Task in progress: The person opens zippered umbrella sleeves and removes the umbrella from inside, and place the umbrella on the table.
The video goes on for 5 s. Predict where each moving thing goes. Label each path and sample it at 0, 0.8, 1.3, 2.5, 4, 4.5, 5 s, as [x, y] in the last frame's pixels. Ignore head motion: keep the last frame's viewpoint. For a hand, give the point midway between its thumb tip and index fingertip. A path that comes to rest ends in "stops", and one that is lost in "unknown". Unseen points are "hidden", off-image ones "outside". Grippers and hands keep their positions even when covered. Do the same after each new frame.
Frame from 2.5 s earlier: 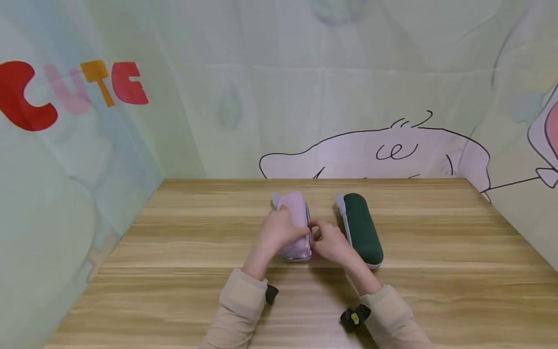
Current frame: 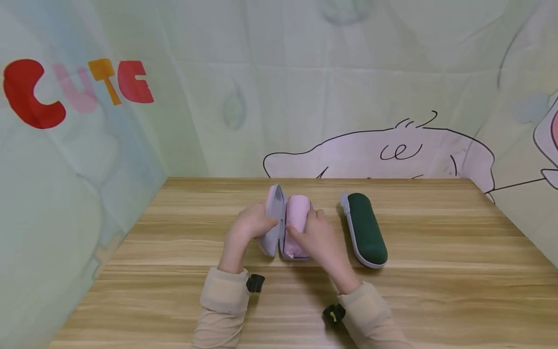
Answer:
pink zippered case with gray lining: [284, 225] [283, 226] [283, 225] [280, 226] [269, 226] stops
folded pink umbrella: [297, 226] [297, 227] [298, 226] [297, 220] [312, 222] [312, 226] [312, 226]
left hand: [261, 219] [254, 222] [252, 226] [248, 225] [235, 228] stops
right hand: [288, 223] [287, 223] [289, 224] [288, 213] [301, 213] [302, 217] [302, 218]

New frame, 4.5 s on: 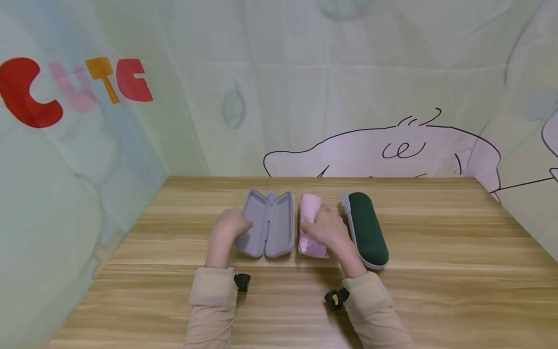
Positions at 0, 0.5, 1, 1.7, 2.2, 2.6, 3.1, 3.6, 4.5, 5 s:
left hand: [236, 224] [236, 224] [236, 224] [237, 224] [237, 221] [236, 215] [238, 205] [242, 197] [261, 193] [278, 196]
right hand: [302, 217] [302, 217] [302, 220] [306, 212] [310, 209] [309, 208] [311, 209] [315, 205] [340, 201] [344, 199]

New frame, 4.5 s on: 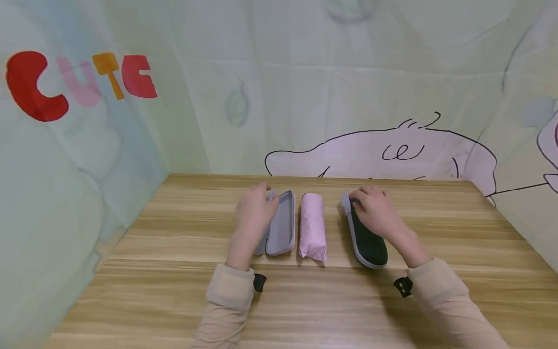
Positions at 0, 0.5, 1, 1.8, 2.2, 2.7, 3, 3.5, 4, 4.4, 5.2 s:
left hand: [263, 192] [280, 195] [299, 205] [327, 219] [343, 227] [360, 233] [363, 235] [368, 237] stops

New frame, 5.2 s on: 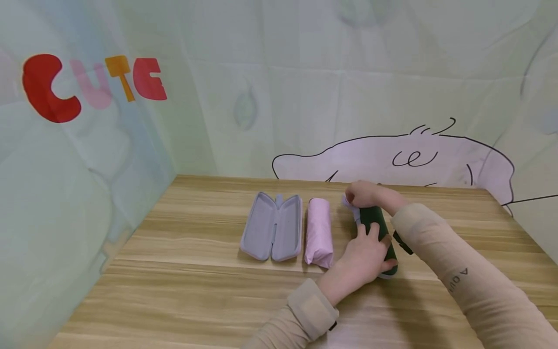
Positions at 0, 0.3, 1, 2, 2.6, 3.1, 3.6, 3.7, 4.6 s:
right hand: [340, 201] [340, 199] [343, 197] [345, 196] [351, 197] [355, 198] stops

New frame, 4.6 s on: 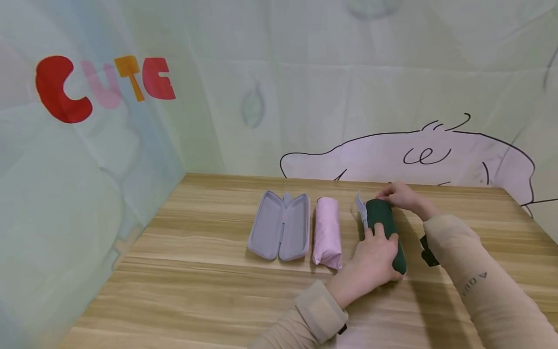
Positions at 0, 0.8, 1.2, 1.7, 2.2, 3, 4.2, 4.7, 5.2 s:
left hand: [387, 256] [386, 254] [385, 254] [385, 253] [384, 252] [385, 251] [384, 242] stops
right hand: [365, 199] [372, 202] [376, 205] [377, 207] [379, 208] [384, 214] [387, 225] [387, 228] [389, 232]

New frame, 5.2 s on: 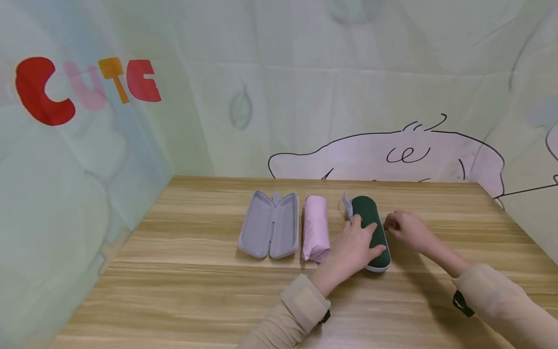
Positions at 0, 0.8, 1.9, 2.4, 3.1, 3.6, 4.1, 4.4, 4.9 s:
left hand: [369, 235] [362, 217] stops
right hand: [375, 228] [373, 227] [377, 235] [377, 240] [380, 247] [380, 250] [383, 252] [386, 256] [392, 262]

